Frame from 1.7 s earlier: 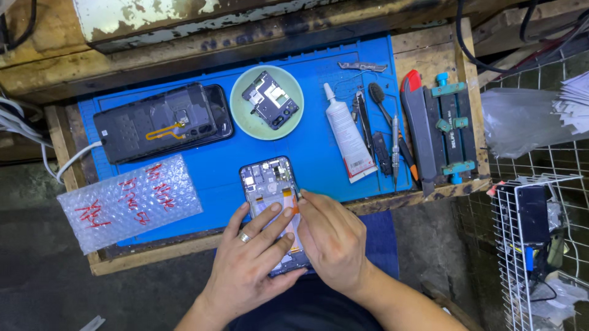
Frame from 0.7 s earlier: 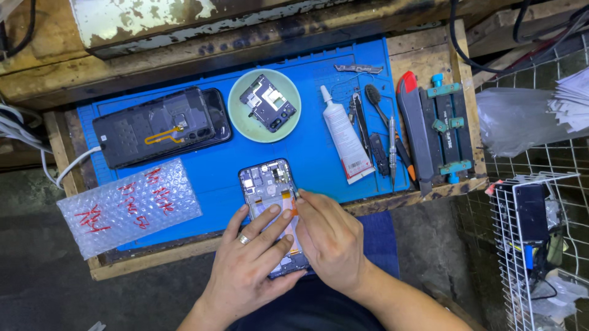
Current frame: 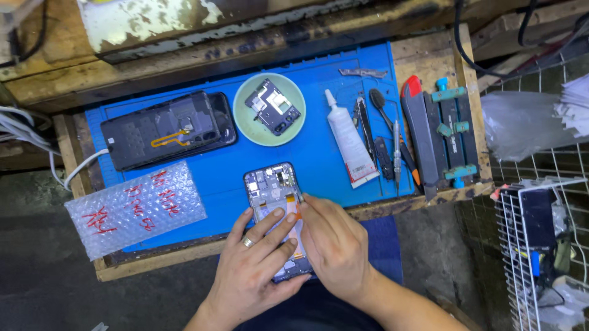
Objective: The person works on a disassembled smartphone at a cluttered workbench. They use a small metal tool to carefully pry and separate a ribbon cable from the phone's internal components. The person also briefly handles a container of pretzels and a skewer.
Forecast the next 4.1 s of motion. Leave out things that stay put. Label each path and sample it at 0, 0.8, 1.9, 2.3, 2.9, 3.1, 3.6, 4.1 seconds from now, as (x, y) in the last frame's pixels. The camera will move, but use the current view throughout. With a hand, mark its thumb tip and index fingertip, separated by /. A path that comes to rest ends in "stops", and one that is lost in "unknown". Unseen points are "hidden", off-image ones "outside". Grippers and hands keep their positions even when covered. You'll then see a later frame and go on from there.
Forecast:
small thin metal pry tool: (300, 197) (300, 187) (302, 195) (301, 189) (300, 188) (301, 191) (303, 183) (306, 192)
right hand: (306, 220)/(304, 204) (306, 216)/(304, 199) (308, 213)/(307, 196) (307, 210)/(305, 193) (309, 211)/(308, 196) (308, 210)/(307, 194) (311, 199)/(311, 184) (312, 209)/(313, 198)

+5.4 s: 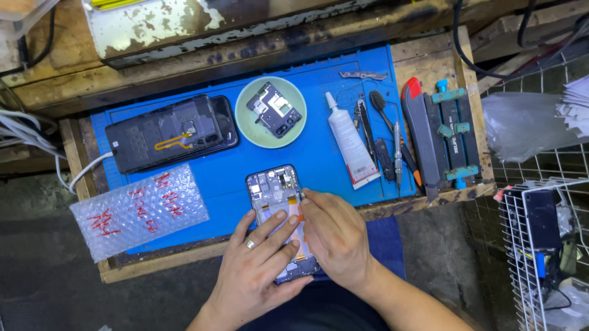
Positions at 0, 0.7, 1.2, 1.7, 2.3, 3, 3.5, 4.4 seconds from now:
small thin metal pry tool: (303, 194) (310, 178) (308, 200) (306, 201) (302, 199) (301, 192) (301, 188) (300, 185)
right hand: (305, 214)/(306, 197) (314, 202)/(317, 189) (315, 220)/(315, 209) (312, 223)/(313, 209) (309, 223)/(307, 204) (307, 217)/(305, 198) (306, 214)/(303, 193) (306, 206)/(306, 191)

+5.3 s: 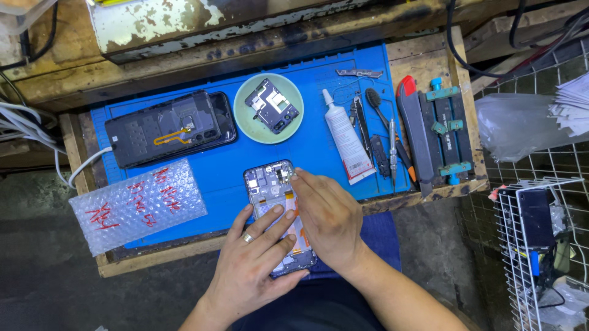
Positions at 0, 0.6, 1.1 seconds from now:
disassembled smartphone with exposed internals: (280, 219) (276, 235) (277, 239)
small thin metal pry tool: (294, 171) (302, 192) (300, 201)
left hand: (302, 273)/(294, 238) (290, 295)/(284, 260) (292, 298)/(285, 266)
right hand: (301, 196)/(296, 175) (312, 211)/(309, 196) (313, 224)/(310, 211)

